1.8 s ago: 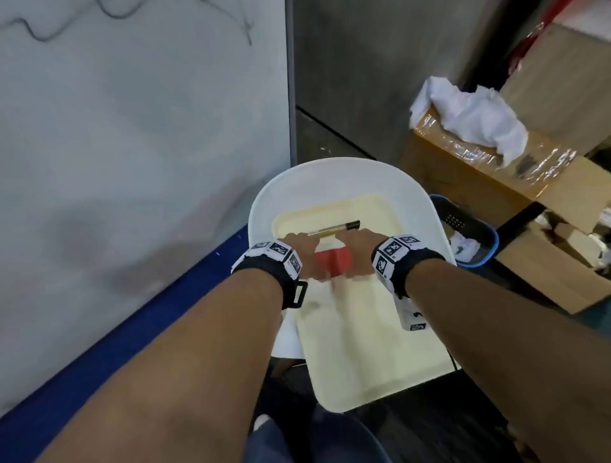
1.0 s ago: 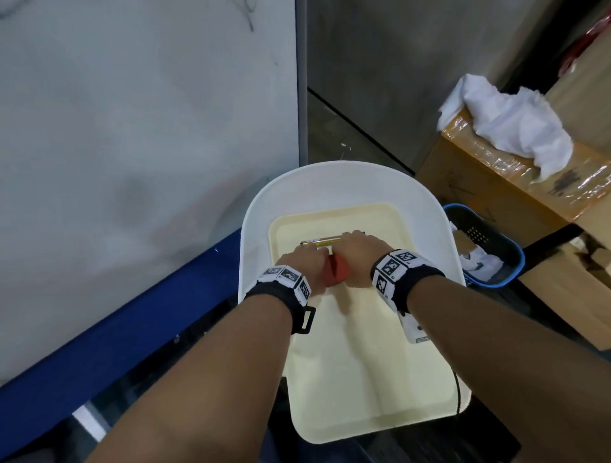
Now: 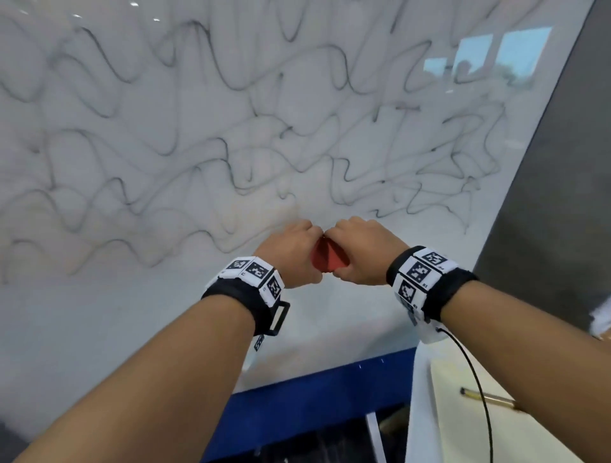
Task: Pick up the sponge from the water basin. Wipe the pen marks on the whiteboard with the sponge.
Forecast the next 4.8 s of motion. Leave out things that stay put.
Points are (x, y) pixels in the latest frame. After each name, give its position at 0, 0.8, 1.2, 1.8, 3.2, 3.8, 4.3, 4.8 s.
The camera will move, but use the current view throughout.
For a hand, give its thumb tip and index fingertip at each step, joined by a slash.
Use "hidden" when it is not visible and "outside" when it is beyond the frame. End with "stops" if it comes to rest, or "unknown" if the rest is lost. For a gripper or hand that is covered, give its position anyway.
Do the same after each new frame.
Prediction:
red rectangular sponge: (328, 254) (129, 121) (29, 71) outside outside outside outside outside
left hand: (318, 272)/(317, 246) (113, 148)/(115, 100) (14, 100)/(7, 37) outside outside outside outside outside
right hand: (332, 269)/(331, 247) (139, 152)/(135, 102) (46, 108)/(29, 42) outside outside outside outside outside

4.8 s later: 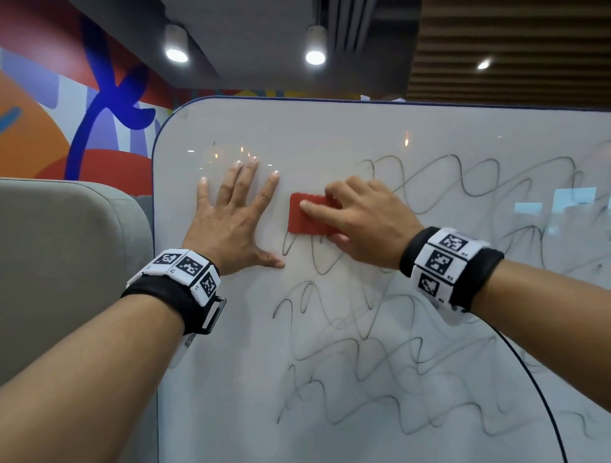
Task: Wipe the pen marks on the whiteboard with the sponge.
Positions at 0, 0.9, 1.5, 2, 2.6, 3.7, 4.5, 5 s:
red rectangular sponge: (326, 215) (326, 187) (324, 237) (313, 232) (329, 213) (353, 194) (363, 217) (382, 189)
left hand: (286, 262)/(272, 169) (287, 263)/(272, 171) (288, 258)/(274, 168) (280, 267)/(275, 172) (284, 262)/(276, 170) (303, 255)/(298, 162) (324, 253)/(325, 163) (327, 253)/(330, 161)
right hand: (337, 234)/(315, 198) (334, 214)/(316, 181) (336, 257)/(313, 230) (326, 247)/(302, 224) (340, 236)/(320, 207) (362, 221)/(345, 186) (386, 238)/(369, 209) (396, 220)/(387, 184)

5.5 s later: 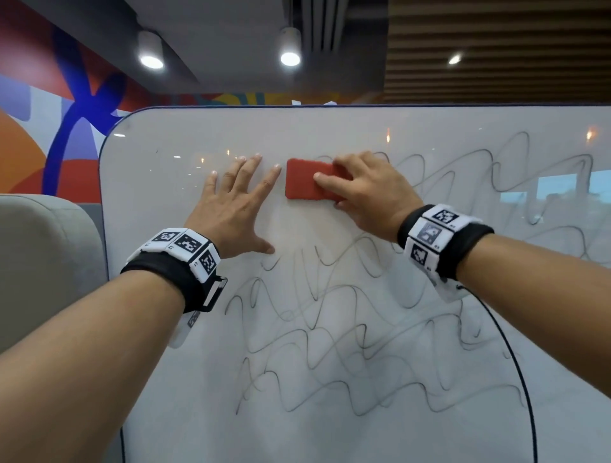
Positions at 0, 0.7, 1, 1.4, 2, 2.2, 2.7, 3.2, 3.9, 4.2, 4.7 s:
red rectangular sponge: (323, 180) (309, 164) (296, 152) (321, 171) (347, 201) (328, 162) (356, 168) (364, 171) (367, 180) (365, 194) (365, 227)
left hand: (277, 248)/(275, 162) (303, 201)/(300, 151) (297, 188)/(290, 140) (311, 209)/(315, 159) (326, 225)/(350, 196) (315, 195)/(328, 157) (338, 199)/(355, 162) (341, 196)/(365, 161) (348, 216)/(322, 137) (327, 215)/(305, 157) (308, 203)/(303, 163)
right hand: (344, 207)/(325, 176) (384, 211)/(393, 148) (383, 211)/(390, 152) (384, 211)/(392, 151) (389, 213)/(394, 153) (392, 218)/(398, 151) (393, 219)/(403, 145) (392, 221)/(404, 139) (396, 200)/(390, 154) (393, 219)/(380, 181) (397, 241)/(376, 219)

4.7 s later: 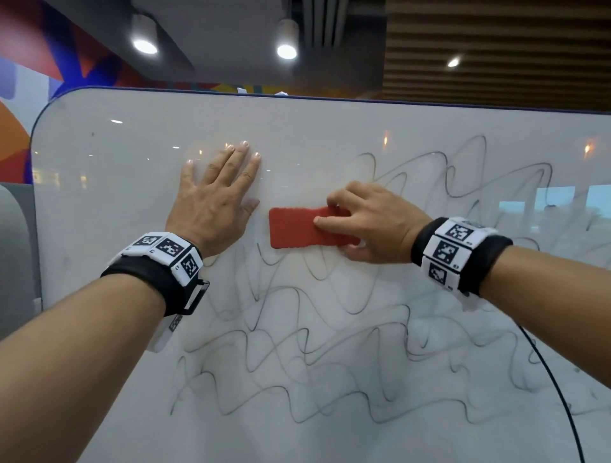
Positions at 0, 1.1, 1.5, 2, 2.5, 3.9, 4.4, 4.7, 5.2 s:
red rectangular sponge: (313, 227) (296, 246) (324, 217) (335, 217) (345, 221) (342, 173) (350, 157) (379, 190) (376, 160)
left hand: (254, 199)/(251, 155) (235, 191)/(249, 158) (246, 196)/(252, 162) (277, 208)/(269, 164) (300, 230)/(299, 166) (338, 204)/(333, 147) (345, 186)/(339, 137) (367, 214)/(374, 166) (371, 191)/(374, 143)
right hand: (346, 244)/(325, 219) (330, 263)/(306, 240) (352, 240)/(335, 210) (366, 237)/(346, 208) (376, 248)/(356, 215) (424, 228)/(436, 143) (424, 232)/(437, 150) stops

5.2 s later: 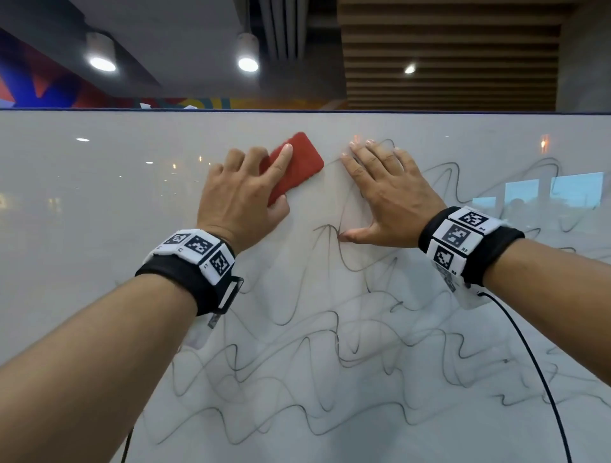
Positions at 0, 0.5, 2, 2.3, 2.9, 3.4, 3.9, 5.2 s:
red rectangular sponge: (286, 169) (303, 231) (314, 226) (311, 220) (326, 199) (353, 178) (372, 156) (393, 154)
left hand: (283, 199)/(284, 152) (286, 247)/(316, 214) (299, 252)/(306, 189) (287, 261)/(275, 168) (282, 257)/(270, 164) (306, 247)/(297, 160) (317, 243)/(306, 159) (320, 244)/(311, 159)
right hand: (341, 235)/(349, 154) (347, 238)/(351, 153) (331, 256)/(323, 198) (341, 239)/(321, 197) (350, 228)/(339, 187) (373, 209)/(355, 174) (391, 187)/(375, 150) (409, 187)/(394, 149)

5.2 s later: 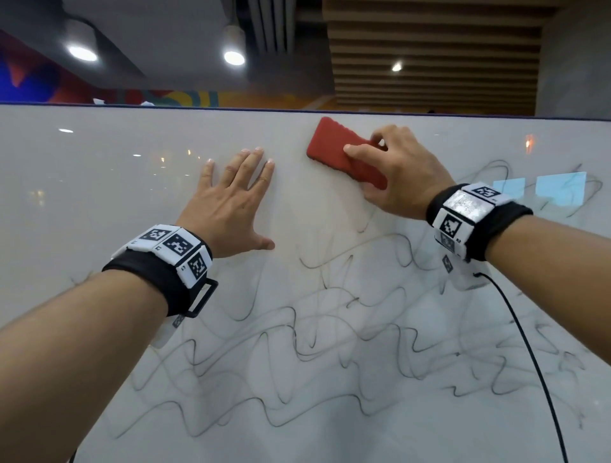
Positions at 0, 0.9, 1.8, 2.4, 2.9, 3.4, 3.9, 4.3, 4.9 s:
red rectangular sponge: (348, 154) (339, 191) (353, 201) (363, 237) (370, 229) (385, 197) (409, 164) (408, 189) (408, 210)
left hand: (277, 242)/(268, 158) (282, 245)/(285, 162) (285, 242)/(294, 163) (322, 239)/(324, 161) (323, 240)/(326, 160) (338, 243)/(344, 160) (340, 243)/(342, 155) (346, 244)/(356, 166) (348, 244)/(360, 167)
right hand: (364, 187)/(350, 149) (362, 217)/(342, 187) (375, 224)/(353, 196) (390, 254)/(362, 233) (400, 242)/(371, 222) (411, 219)/(386, 192) (428, 194)/(411, 161) (430, 218)/(411, 187) (428, 240)/(413, 208)

